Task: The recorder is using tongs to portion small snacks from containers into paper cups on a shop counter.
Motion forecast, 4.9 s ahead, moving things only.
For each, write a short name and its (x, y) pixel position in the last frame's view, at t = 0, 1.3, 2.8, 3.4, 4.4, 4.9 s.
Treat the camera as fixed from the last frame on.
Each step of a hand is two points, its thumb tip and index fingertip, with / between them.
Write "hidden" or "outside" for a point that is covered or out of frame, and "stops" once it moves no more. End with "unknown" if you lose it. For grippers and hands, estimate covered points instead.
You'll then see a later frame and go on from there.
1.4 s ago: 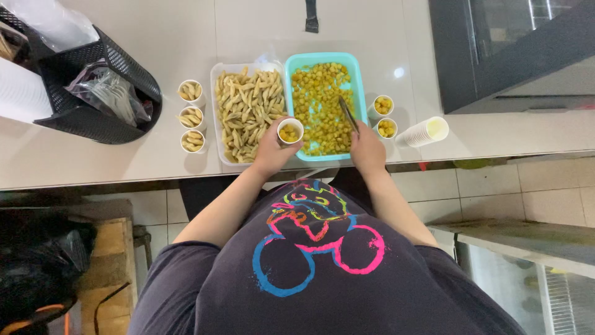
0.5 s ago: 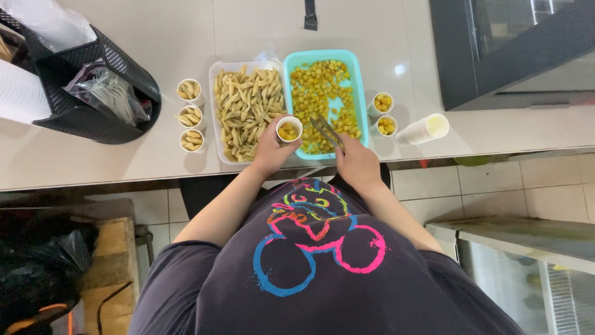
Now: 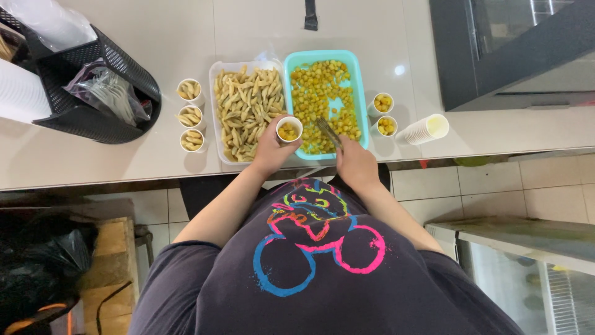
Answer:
metal tongs: (330, 134) (324, 131) (323, 136) (358, 119) (332, 115) (327, 126)
right hand: (338, 151)/(341, 137) (333, 150)/(334, 135) (334, 151)/(333, 139) (361, 137)/(367, 125) (338, 133)/(339, 120) (337, 142)/(337, 129)

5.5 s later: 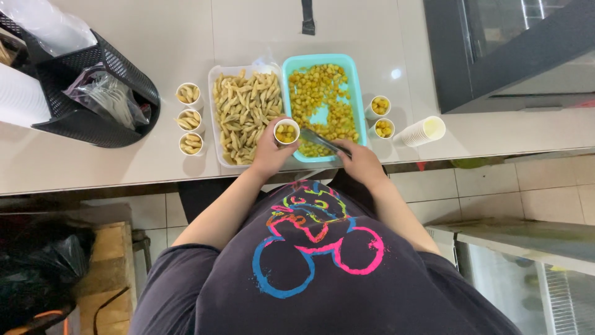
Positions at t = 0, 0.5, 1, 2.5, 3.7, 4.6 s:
metal tongs: (325, 142) (329, 149) (331, 125) (331, 115) (336, 123) (331, 135)
right hand: (338, 154)/(335, 142) (344, 158)/(339, 147) (340, 139)/(340, 126) (339, 136)/(341, 122) (344, 139)/(347, 128) (343, 148)/(344, 134)

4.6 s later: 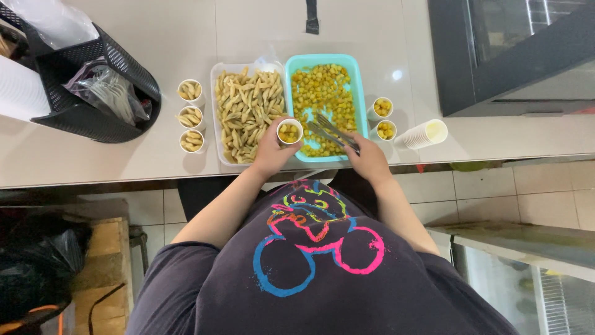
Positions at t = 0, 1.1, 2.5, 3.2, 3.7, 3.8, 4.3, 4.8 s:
metal tongs: (334, 135) (334, 137) (340, 134) (346, 124) (323, 140) (318, 143) (317, 145) (318, 140)
right hand: (345, 148)/(346, 134) (346, 150)/(344, 137) (349, 150)/(351, 136) (357, 144)/(358, 128) (341, 157)/(337, 139) (337, 159)/(331, 142) (333, 161)/(328, 143) (334, 158)/(331, 139)

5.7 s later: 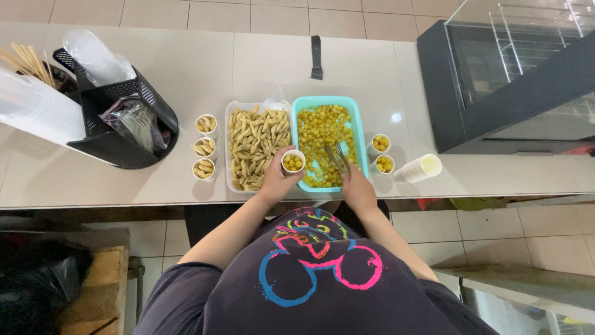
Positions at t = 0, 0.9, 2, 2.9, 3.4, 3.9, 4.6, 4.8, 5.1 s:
metal tongs: (338, 159) (325, 161) (333, 155) (343, 157) (319, 146) (324, 147) (351, 137) (340, 139) (320, 148)
right hand: (344, 175)/(349, 165) (332, 177)/(333, 165) (339, 173)/(341, 160) (348, 174)/(351, 162) (327, 164)/(329, 151) (332, 164)/(340, 152) (355, 155)/(360, 148) (348, 158)/(350, 146) (329, 164)/(331, 154)

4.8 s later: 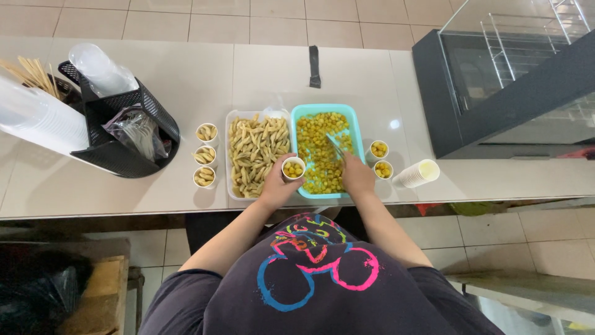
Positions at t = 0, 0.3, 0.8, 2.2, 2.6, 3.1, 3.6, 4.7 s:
metal tongs: (337, 146) (317, 155) (346, 152) (319, 178) (321, 183) (327, 183) (342, 168) (341, 151)
right hand: (345, 164)/(346, 153) (326, 171)/(328, 161) (349, 168)/(353, 159) (328, 191)/(330, 181) (332, 195)/(333, 187) (338, 194)/(338, 186) (351, 182)/(353, 175) (344, 169)/(351, 163)

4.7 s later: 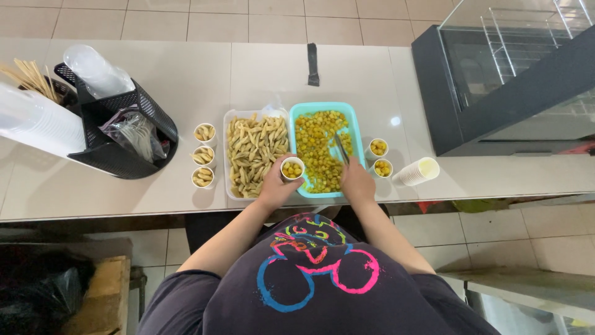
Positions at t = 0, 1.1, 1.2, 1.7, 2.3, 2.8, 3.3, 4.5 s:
white paper cup of yellow snacks: (292, 168) (291, 167) (291, 167) (290, 168) (290, 170) (289, 170) (292, 164) (307, 147)
metal tongs: (341, 149) (342, 155) (341, 157) (333, 162) (329, 167) (326, 166) (338, 161) (339, 154)
left hand: (302, 180)/(295, 157) (302, 179)/(294, 156) (301, 179)/(294, 156) (301, 180)/(293, 157) (301, 181)/(293, 158) (300, 181)/(291, 158) (302, 175)/(294, 153) (317, 159)/(308, 136)
right hand: (344, 167)/(351, 162) (345, 174)/(351, 165) (345, 176)/(351, 167) (337, 180)/(342, 170) (336, 182)/(341, 172) (335, 183)/(338, 174) (345, 177)/(347, 166) (346, 172)/(349, 156)

